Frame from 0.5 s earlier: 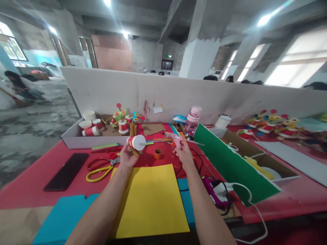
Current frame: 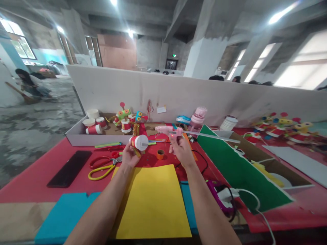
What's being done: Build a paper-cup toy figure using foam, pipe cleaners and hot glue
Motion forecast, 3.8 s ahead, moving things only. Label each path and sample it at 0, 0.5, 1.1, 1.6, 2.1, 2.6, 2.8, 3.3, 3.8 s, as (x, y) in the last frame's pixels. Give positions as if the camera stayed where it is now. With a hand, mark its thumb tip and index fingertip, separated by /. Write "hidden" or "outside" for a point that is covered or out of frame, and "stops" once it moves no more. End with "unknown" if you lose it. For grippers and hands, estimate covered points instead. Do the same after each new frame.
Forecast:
pink hot glue gun: (171, 131) (160, 140) (159, 141) (158, 143) (158, 143) (158, 144) (158, 146) (160, 145) (161, 145)
right hand: (170, 137)/(167, 141) (160, 145)/(158, 147) (159, 146)/(158, 145) (158, 147)/(157, 146) (158, 148)/(158, 145) (159, 150)/(158, 147) (159, 151)/(158, 148) (160, 151)/(160, 148) (161, 150)/(161, 146)

